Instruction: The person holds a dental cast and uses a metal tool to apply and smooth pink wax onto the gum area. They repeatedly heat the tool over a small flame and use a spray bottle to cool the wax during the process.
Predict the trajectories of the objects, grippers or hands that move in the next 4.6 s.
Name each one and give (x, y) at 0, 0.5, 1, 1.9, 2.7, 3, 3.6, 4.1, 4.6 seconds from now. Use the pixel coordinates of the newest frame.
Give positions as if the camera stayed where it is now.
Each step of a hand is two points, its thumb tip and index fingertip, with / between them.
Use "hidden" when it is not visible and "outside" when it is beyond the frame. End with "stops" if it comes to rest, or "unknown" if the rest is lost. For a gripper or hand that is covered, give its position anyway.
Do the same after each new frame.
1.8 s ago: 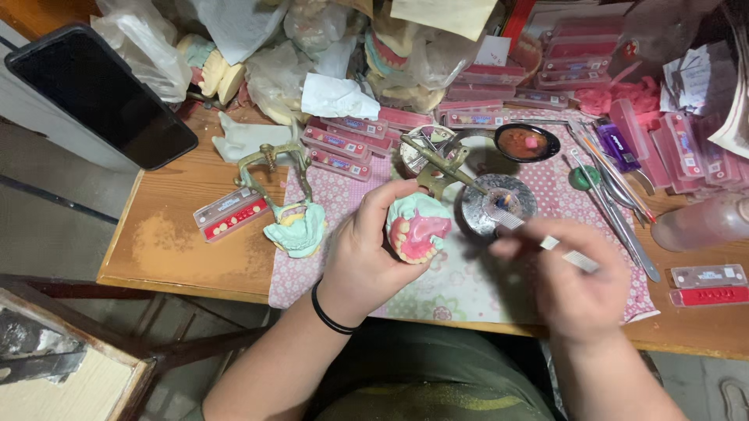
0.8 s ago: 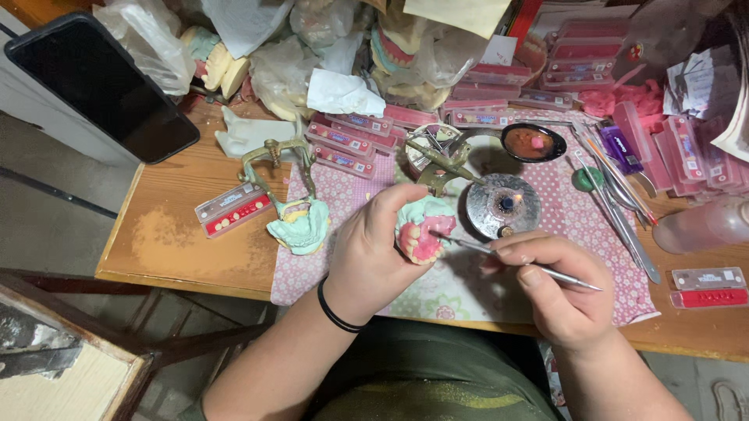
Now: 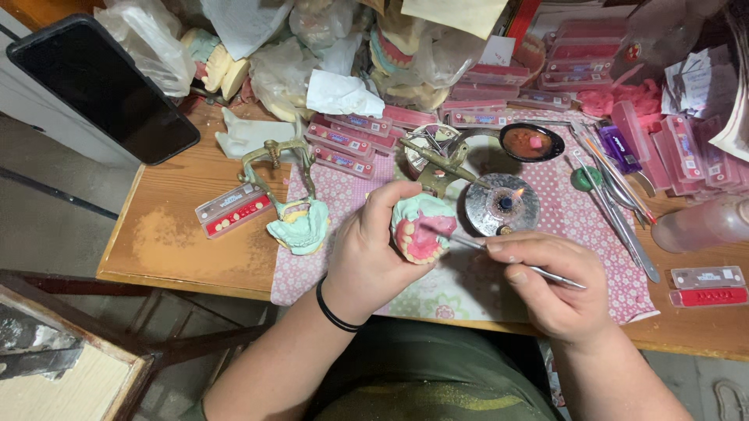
metal wax carving tool: (503, 256) (505, 255) (519, 249) (646, 200) (649, 207) (643, 237) (644, 241) (645, 242) (630, 238)
right hand: (511, 271)/(496, 255) (513, 269)/(496, 254) (528, 262)/(511, 245) (649, 196)/(634, 185) (655, 211)/(648, 202) (667, 228)/(642, 233) (671, 232)/(645, 235) stops

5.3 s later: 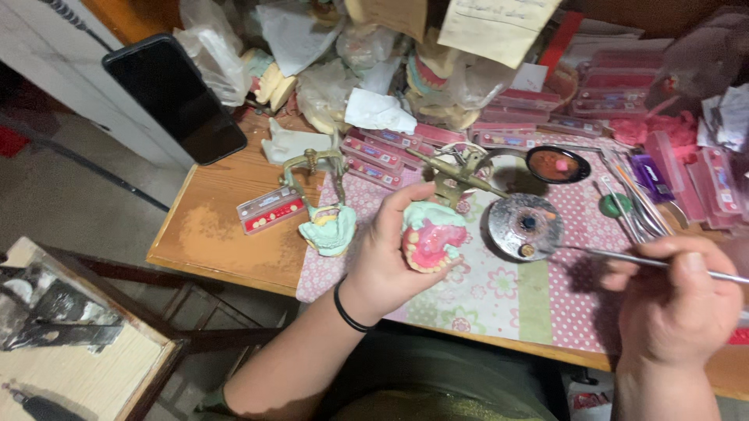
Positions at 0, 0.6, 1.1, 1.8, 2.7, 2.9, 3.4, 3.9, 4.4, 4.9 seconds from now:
dental cast with pink wax on brass articulator: (433, 234) (422, 259) (417, 257) (432, 253) stops
metal wax carving tool: (653, 263) (618, 253) (619, 251) (611, 258) (527, 310) (525, 313) (516, 314) (512, 311) (520, 317) (509, 325)
left hand: (452, 263)/(425, 189) (445, 304)/(420, 219) (444, 307)/(422, 223) (448, 294)/(442, 222) (444, 291)/(439, 225) stops
right hand: (683, 253)/(648, 250) (635, 252)/(603, 242) (636, 250)/(605, 238) (611, 259)/(593, 242) (525, 305)/(501, 300) (522, 310)/(495, 306) (509, 310)/(482, 302) (503, 308)/(476, 298) (518, 310)/(494, 313) (507, 321)/(482, 315)

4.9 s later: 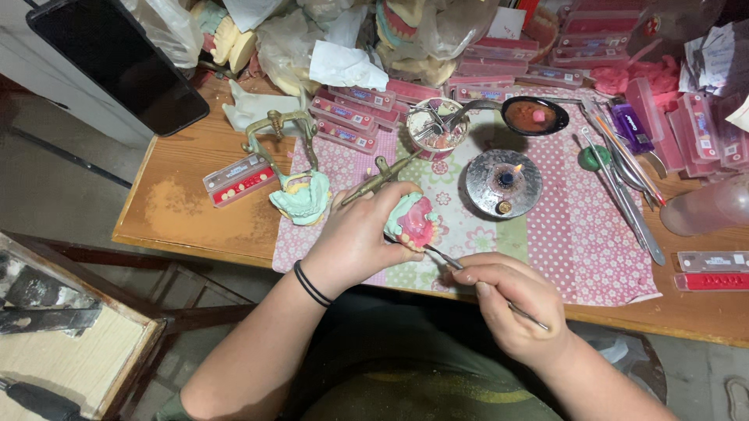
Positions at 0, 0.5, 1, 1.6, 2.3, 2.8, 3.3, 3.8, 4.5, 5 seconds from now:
metal wax carving tool: (486, 287) (477, 293) (495, 266) (482, 293) (472, 298) (489, 276) (488, 279) (475, 286) (476, 284) (469, 282)
right hand: (483, 283)/(459, 278) (471, 289)/(451, 276) (478, 258)/(455, 260) (479, 288)/(459, 283) (470, 292)/(448, 281) (476, 265)/(456, 265) (491, 273)/(463, 271) (482, 283)/(455, 276) (484, 282)/(458, 276) (475, 282)/(451, 277)

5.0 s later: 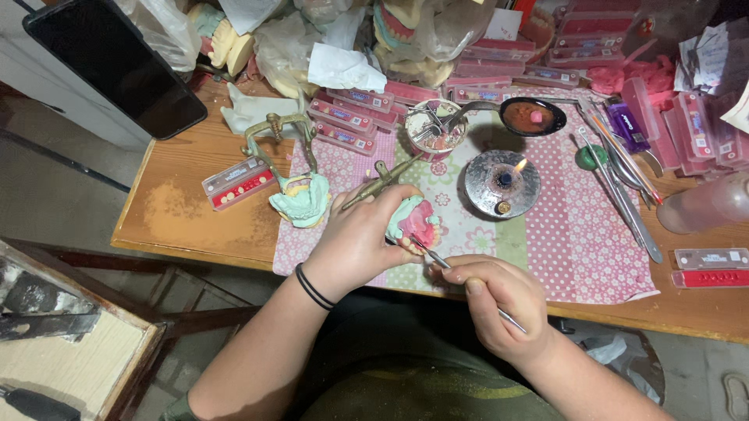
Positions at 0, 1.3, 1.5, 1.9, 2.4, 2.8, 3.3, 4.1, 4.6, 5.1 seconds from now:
metal wax carving tool: (468, 283) (458, 286) (457, 287) (454, 289) (459, 292) (481, 290) (498, 276) (487, 270) (498, 274) (492, 277)
right hand: (474, 283)/(450, 278) (462, 287)/(442, 278) (460, 288)/(440, 279) (456, 290)/(439, 281) (455, 291)/(440, 279) (477, 288)/(458, 285) (489, 272)/(475, 273) (476, 277)/(465, 268) (497, 275)/(473, 271) (487, 278)/(466, 272)

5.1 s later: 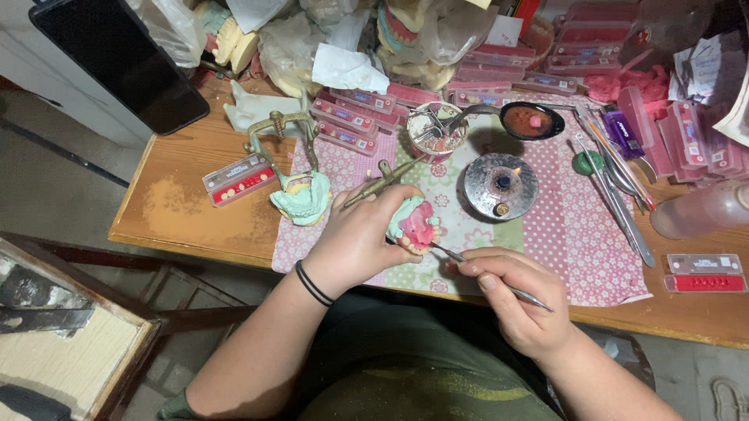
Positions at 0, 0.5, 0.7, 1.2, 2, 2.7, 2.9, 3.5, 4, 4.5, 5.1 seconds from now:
metal wax carving tool: (490, 276) (500, 270) (491, 272) (485, 275) (494, 278) (481, 284) (479, 284) (481, 278) (483, 279) (484, 280) (457, 239)
right hand: (486, 277)/(465, 271) (497, 266)/(474, 265) (492, 272)/(469, 268) (481, 275)/(466, 269) (490, 279)/(468, 267) (475, 284)/(459, 271) (470, 282)/(456, 271) (477, 282)/(458, 265) (477, 278)/(458, 270) (477, 277)/(460, 274) (438, 248)/(445, 241)

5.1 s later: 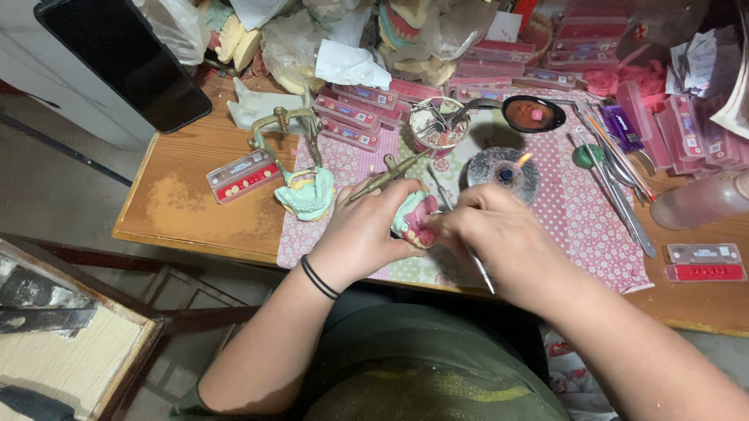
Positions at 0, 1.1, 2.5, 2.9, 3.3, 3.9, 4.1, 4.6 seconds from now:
metal wax carving tool: (461, 230) (457, 226) (635, 75) (638, 79) (641, 90) (646, 106) (637, 105) (724, 137)
scrap of pink wax: (425, 215) (421, 217) (546, 119) stops
right hand: (443, 240)/(450, 232) (427, 222)/(435, 232) (621, 92)/(623, 78) (602, 103)/(627, 91) (599, 105)/(628, 100) (614, 126)/(631, 116) (611, 124)/(625, 119) (674, 99)/(667, 47)

